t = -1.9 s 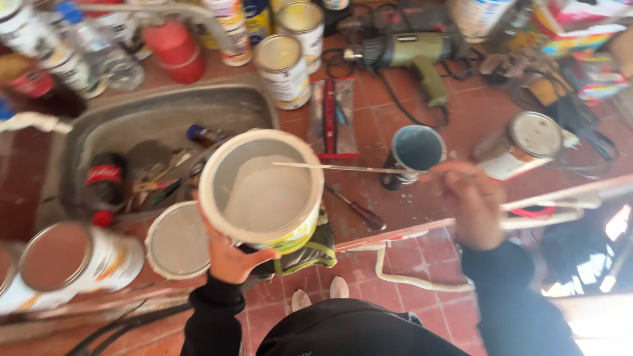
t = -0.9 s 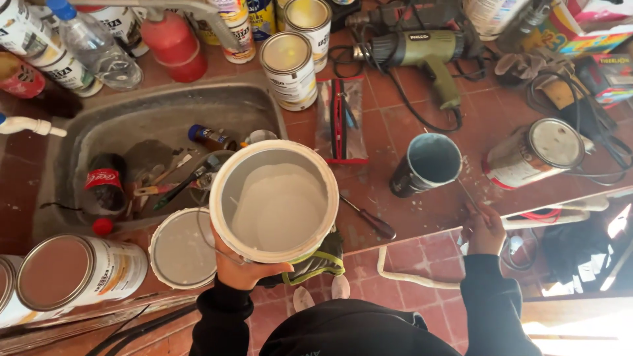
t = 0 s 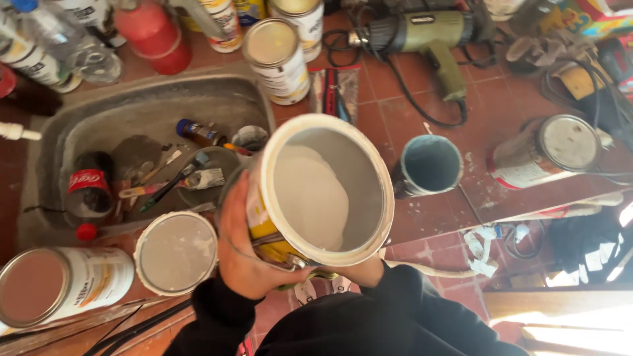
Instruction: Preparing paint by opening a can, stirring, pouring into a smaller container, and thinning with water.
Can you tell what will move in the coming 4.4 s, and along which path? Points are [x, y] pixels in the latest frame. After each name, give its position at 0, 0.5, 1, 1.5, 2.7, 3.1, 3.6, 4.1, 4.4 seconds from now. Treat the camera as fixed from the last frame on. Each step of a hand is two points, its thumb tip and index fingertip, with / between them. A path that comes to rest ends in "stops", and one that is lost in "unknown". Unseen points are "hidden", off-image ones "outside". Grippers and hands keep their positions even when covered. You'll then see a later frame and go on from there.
large yellow paint can: [315, 196] [330, 157] [347, 142] [355, 135] [333, 140] [333, 141] [361, 144] [361, 160] [354, 164]
left hand: [315, 267]/[241, 182] [361, 228]/[326, 128] [373, 213]/[362, 102] [371, 205]/[375, 90] [358, 212]/[369, 94] [354, 216]/[365, 97] [360, 223]/[348, 101] [354, 223]/[318, 102] [342, 218]/[299, 104]
right hand: [306, 273]/[318, 216] [356, 255]/[364, 210] [332, 229]/[340, 182] [337, 215]/[341, 169] [335, 213]/[338, 172] [333, 220]/[336, 178] [345, 223]/[348, 179] [357, 229]/[366, 187] [363, 233]/[386, 184]

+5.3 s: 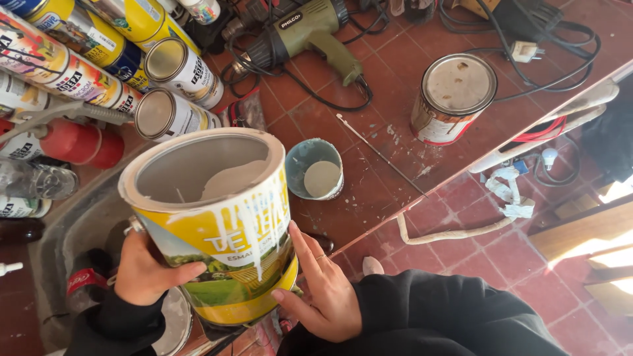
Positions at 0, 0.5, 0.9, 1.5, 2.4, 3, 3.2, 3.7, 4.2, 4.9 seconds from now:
large yellow paint can: [216, 222] [218, 223] [203, 234] [150, 331] [190, 277] [184, 285] [180, 281] [192, 275] [171, 289] [171, 289]
round paint can lid: [173, 321] [173, 321] [173, 321] [173, 321] [173, 321] [173, 321] [173, 321] [156, 306] outside [143, 303]
left hand: [202, 265]/[185, 214] [222, 283]/[166, 215] [224, 296]/[181, 256] outside [236, 327]/[146, 316] [186, 343]/[192, 341] [190, 343]/[191, 342] [156, 337]/[158, 335] [68, 355]/outside outside/[165, 348]
right hand: [277, 295]/[292, 226] [270, 300]/[296, 225] [258, 318]/[285, 228] outside/[214, 275] [268, 289]/[265, 250] [257, 298]/[263, 239] [245, 303]/[244, 249] [262, 297]/[253, 249] [261, 303]/[254, 251] [233, 295]/[199, 252]

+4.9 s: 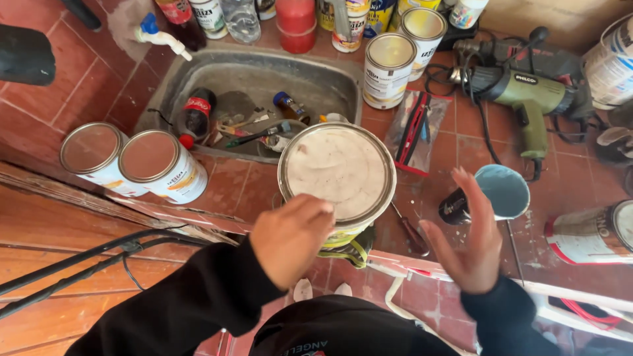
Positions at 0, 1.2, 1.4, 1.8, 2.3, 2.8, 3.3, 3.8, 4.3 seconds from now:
large yellow paint can: [337, 183] [337, 183] [337, 183] [337, 183] [337, 183] [328, 177] [325, 175] [327, 183] [293, 355]
round paint can lid: [336, 174] [327, 170] [331, 168] [331, 168] [331, 168] [328, 162] [326, 164] [326, 176] outside
left hand: [325, 233]/[327, 218] [291, 224]/[297, 158] [297, 227]/[231, 175] [302, 237]/[286, 223] [260, 231]/[265, 205] [286, 170]/[281, 155] [276, 180]/[270, 162] [319, 242]/[273, 167] outside/[215, 347]
right hand: [418, 228]/[463, 182] [358, 208]/[347, 172] [377, 207]/[397, 153] [355, 253]/[362, 231] [395, 218]/[409, 208] [368, 175]/[358, 152] [370, 182]/[372, 141] [348, 238]/[372, 144] outside/[369, 290]

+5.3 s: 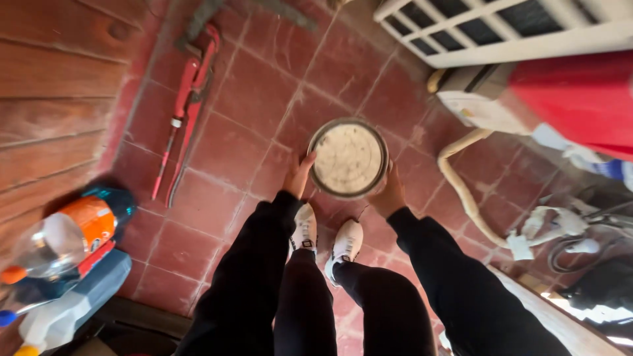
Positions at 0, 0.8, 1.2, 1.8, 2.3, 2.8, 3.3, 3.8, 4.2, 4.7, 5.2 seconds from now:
large yellow paint can: [347, 160] [351, 174] stops
round paint can lid: [347, 158] [349, 178] stops
left hand: [315, 148]/[297, 147] [276, 242]/[282, 210] outside outside unknown
right hand: [358, 192]/[384, 154] [406, 264]/[454, 239] unknown

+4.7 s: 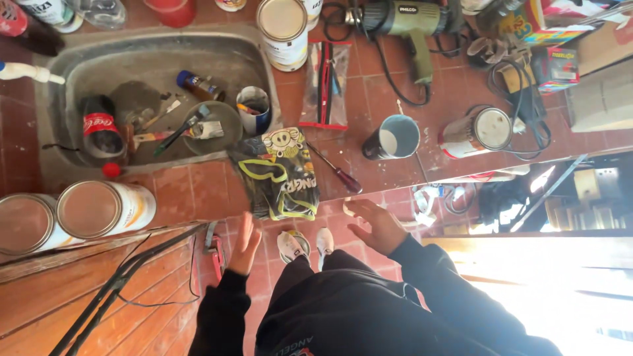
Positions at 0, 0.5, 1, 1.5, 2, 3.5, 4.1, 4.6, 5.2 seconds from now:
red paintbrush with yellow tip: [246, 108] [246, 108] [246, 108] [246, 108] [238, 110] [154, 171] [129, 173] [141, 160] [151, 167]
cut-off blue and white container: [254, 110] [254, 110] [254, 110] [254, 110] [254, 110] [282, 132] [297, 134] [286, 138] [277, 145]
left hand: [260, 232]/[249, 212] [291, 236]/[261, 220] [320, 224]/[304, 213] [351, 222]/[340, 210] [247, 105]/[230, 117] [182, 182]/[184, 169] [96, 193]/[115, 180] [124, 166]/[136, 160] [146, 173]/[158, 163]
right hand: [350, 225]/[342, 204] [346, 197]/[344, 185] [384, 208]/[382, 197] [409, 199]/[410, 189] [409, 196]/[408, 186] [243, 154]/[264, 113] [256, 152]/[274, 109] [256, 149]/[278, 119] [253, 162]/[270, 126]

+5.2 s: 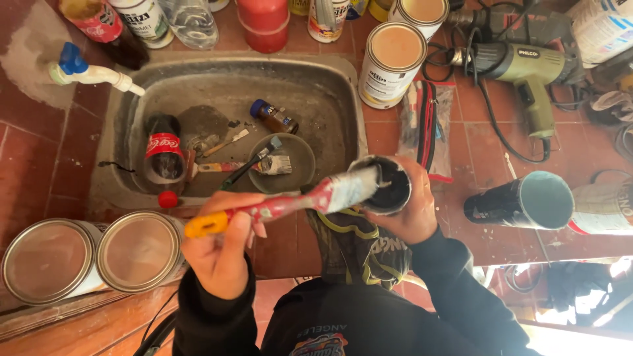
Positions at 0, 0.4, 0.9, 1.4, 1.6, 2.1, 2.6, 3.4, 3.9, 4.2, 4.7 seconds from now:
dark printed cloth with green trim: [361, 245] [361, 245] [361, 245] [361, 245] [357, 224] [358, 208] [400, 133] [438, 173] [466, 204] stops
red paintbrush with yellow tip: [289, 204] [297, 209] [287, 229] [242, 250] [234, 250] [245, 244] stops
cut-off blue and white container: [381, 186] [361, 197] [334, 220] [282, 233] [269, 230] [278, 229] [278, 237] stops
clear plastic bottle with blue cap: [192, 23] [192, 23] [192, 23] [192, 23] [192, 23] [192, 23] [192, 23] [200, 16] [353, 137] [397, 212] [410, 256]
left hand: [244, 208]/[259, 195] [282, 201]/[294, 194] [308, 253]/[272, 205] [304, 255]/[248, 211] [298, 247]/[235, 212] [305, 251]/[240, 210] [300, 262]/[248, 215] [253, 302]/[233, 287] [373, 287]/[324, 238] [415, 280]/[369, 218] [414, 326]/[406, 276]
right hand: [356, 206]/[391, 160] [345, 218]/[375, 168] [319, 253]/[338, 193] [315, 265]/[332, 188] [349, 262]/[352, 217] [403, 218]/[379, 208] [390, 173]/[389, 137] outside [330, 64]/[339, 19] [421, 189]/[448, 151] [464, 225]/[508, 212]

